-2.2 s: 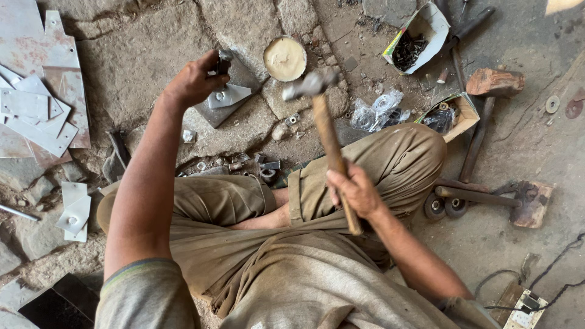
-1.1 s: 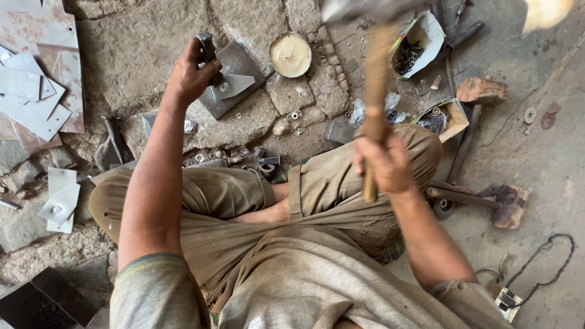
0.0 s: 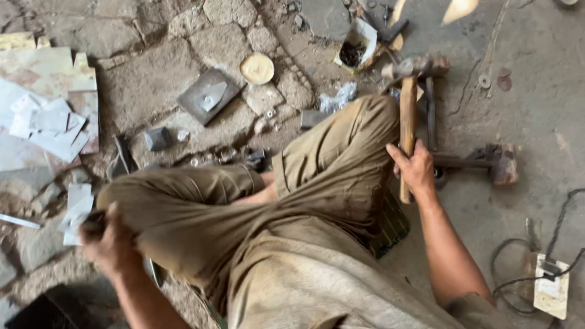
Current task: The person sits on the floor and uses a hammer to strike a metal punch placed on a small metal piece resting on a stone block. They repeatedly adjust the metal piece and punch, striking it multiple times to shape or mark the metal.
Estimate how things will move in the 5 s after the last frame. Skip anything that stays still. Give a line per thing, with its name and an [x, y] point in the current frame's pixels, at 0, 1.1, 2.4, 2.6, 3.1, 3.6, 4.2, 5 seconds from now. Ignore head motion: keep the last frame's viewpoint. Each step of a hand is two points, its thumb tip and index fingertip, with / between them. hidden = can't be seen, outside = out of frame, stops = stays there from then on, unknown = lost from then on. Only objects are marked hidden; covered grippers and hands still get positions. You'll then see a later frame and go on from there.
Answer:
ball-peen hammer with wooden handle: [409, 110] [443, 153] [279, 141] stops
steel punch: [93, 224] hidden hidden hidden [126, 272] hidden hidden hidden
small tapered metal plate: [213, 95] [213, 95] [213, 95] [213, 95] [213, 95] [218, 99] [307, 96] [304, 96]
long dimpled metal strip: hidden [136, 183] [136, 183] [129, 189] [98, 188] stops
left hand: [115, 207]/[104, 214] outside [136, 259]/[127, 258] [139, 265]/[126, 263] [129, 269]/[120, 274] [115, 274]/[105, 279] [261, 178]/[250, 169] [259, 161]/[258, 161]
right hand: [388, 146]/[402, 148] [412, 176]/[412, 163] [170, 172]/[162, 151] [163, 179]/[156, 167] [165, 139]/[163, 126] [224, 104]/[227, 90] [316, 115]/[316, 106] [310, 112]/[311, 106]

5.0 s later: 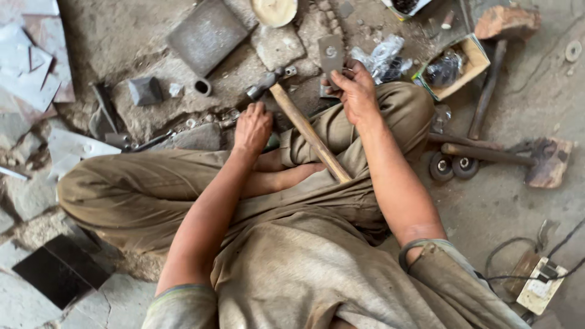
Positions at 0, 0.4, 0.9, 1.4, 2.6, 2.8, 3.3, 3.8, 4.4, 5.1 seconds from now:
ball-peen hammer with wooden handle: [297, 121] [297, 121] [297, 121] [307, 119] [294, 89] [298, 119] [281, 94] [294, 122] [209, 77] [240, 175]
steel punch: hidden hidden [131, 81] [197, 75] [171, 78] hidden hidden hidden hidden hidden
small tapered metal plate: [331, 55] [321, 54] [203, 89] [204, 91] [204, 91] [204, 91] [155, 54] [203, 55] [188, 50] [236, 105]
short steel tube die: [202, 87] [202, 87] hidden hidden hidden hidden [201, 87] [238, 133] stops
left hand: [267, 119]/[266, 120] [178, 97]/[175, 96] [145, 83]/[131, 75] [208, 79]/[195, 69] [183, 83]/[164, 63] [200, 114]/[175, 94] [156, 59]/[148, 58] [203, 61]/[200, 60] [197, 65]/[191, 67] [235, 110]/[239, 109]
right hand: [334, 71]/[337, 61] [337, 67]/[338, 54] [233, 95]/[231, 88] [307, 121]/[324, 103] [306, 123]/[313, 122] [301, 130]/[306, 132] [213, 98]/[215, 63] [295, 117]/[309, 98] [261, 101]/[251, 64] [263, 103]/[259, 101]

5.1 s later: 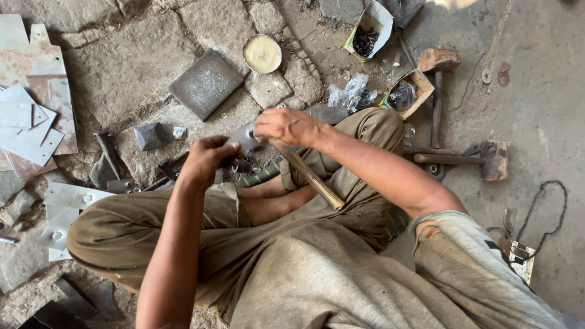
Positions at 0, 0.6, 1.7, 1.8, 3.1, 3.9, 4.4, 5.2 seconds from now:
ball-peen hammer with wooden handle: [297, 164] [297, 164] [285, 155] [280, 145] [235, 85] [230, 94] [270, 108] [287, 113]
small tapered metal plate: [244, 138] [236, 148] [202, 94] [203, 92] [204, 94] [202, 97] [204, 94] [209, 84]
small dark steel block: [150, 136] [150, 136] [150, 136] [150, 136] [150, 136] [150, 136] [150, 136] [159, 124]
left hand: [235, 146]/[238, 144] [228, 153]/[226, 150] [201, 107]/[188, 109] [205, 107]/[192, 113] [208, 110]/[187, 114] [202, 113]/[185, 116] [191, 108]/[184, 108] [180, 132]/[145, 116]
right hand: [260, 137]/[257, 135] [246, 141]/[251, 141] [289, 156]/[294, 164] [295, 156]/[301, 154] [277, 114]/[283, 115] [265, 122]/[274, 122] [285, 121]/[288, 140] [297, 132]/[297, 147]

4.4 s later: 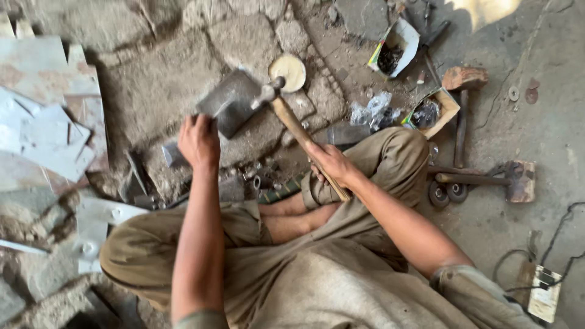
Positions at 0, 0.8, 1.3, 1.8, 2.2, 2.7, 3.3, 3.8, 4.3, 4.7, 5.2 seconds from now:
ball-peen hammer with wooden handle: [297, 133] [311, 135] [322, 98] [311, 80] [312, 78] [262, 129] [316, 189] stops
small tapered metal plate: [229, 111] [239, 44] stops
small tapered metal plate: [90, 245] [90, 245] [90, 245] [90, 245] [90, 245] [90, 245] [99, 240] [105, 237] [224, 164] [301, 136] [251, 147]
small dark steel block: [173, 154] [185, 141] [229, 108] [241, 92] [230, 113] [222, 125] [199, 157] [189, 160] stops
left hand: [213, 123]/[207, 122] [203, 146]/[170, 130] [245, 124]/[219, 102] [258, 108]/[231, 87] [243, 126]/[219, 105] [239, 138]/[212, 115] [212, 164]/[193, 142] [106, 246]/[68, 246] [213, 174]/[206, 165] [260, 180]/[256, 177] [199, 164]/[166, 160]
right hand: [307, 139]/[308, 157] [318, 150]/[317, 164] [309, 136]/[307, 132] [310, 118]/[303, 114] [314, 128]/[309, 129] [283, 147]/[293, 147] [268, 146]/[271, 126] [235, 108]/[228, 66] [245, 166]/[236, 149] [309, 138]/[304, 134] [255, 153]/[250, 143]

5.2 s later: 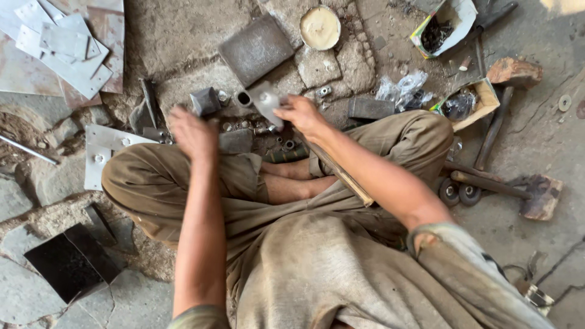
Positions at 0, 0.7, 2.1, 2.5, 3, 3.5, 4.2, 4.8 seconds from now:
ball-peen hammer with wooden handle: [331, 164] [317, 147] [322, 112] [324, 134] [306, 137] [303, 93] [303, 56] [269, 56]
steel punch: hidden [231, 81] [217, 86] [215, 80] [213, 73] [229, 72] [216, 55] [219, 57]
small tapered metal plate: [268, 102] [247, 103] [247, 103] [239, 94] [235, 64] [245, 62] [246, 55] [248, 58]
left hand: [212, 110]/[180, 98] [237, 84]/[224, 61] [227, 94]/[198, 66] [252, 112]/[236, 109] [229, 76]/[222, 69] [242, 79]/[234, 77] [245, 65]/[221, 58] [250, 68]/[225, 63]
right hand: [270, 109]/[267, 99] [311, 154]/[313, 151] [330, 128]/[332, 132] [326, 132]/[325, 142] [306, 140]/[314, 143] [311, 112]/[317, 110] [334, 115]/[330, 112] [299, 86]/[308, 95]

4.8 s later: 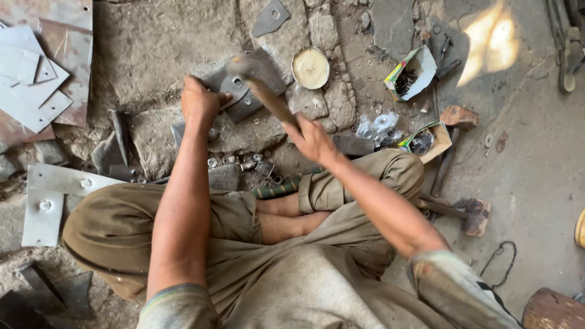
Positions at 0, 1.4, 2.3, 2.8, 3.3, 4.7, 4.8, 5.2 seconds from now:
ball-peen hammer with wooden handle: [272, 101] [318, 148] [324, 161] [311, 155] [343, 105] [301, 88] [322, 67] [293, 93]
small tapered metal plate: [233, 88] [228, 76] [247, 89] [247, 89] [247, 89] hidden hidden hidden
small dark steel block: [179, 133] [179, 133] [179, 133] [185, 131] [229, 97] [260, 73] [259, 71] [247, 80]
left hand: [231, 96]/[203, 88] [210, 79]/[211, 82] [226, 93]/[224, 93] [172, 134]/[165, 115] [236, 114]/[215, 79] [261, 95]/[248, 53] [262, 97]/[248, 57] [247, 100]/[230, 66]
right hand: [289, 122]/[294, 129] [327, 156]/[319, 174] [333, 165]/[322, 182] [320, 162]/[313, 179] [362, 150]/[338, 151] [308, 107]/[310, 125] [339, 106]/[327, 117] [309, 122]/[307, 133]

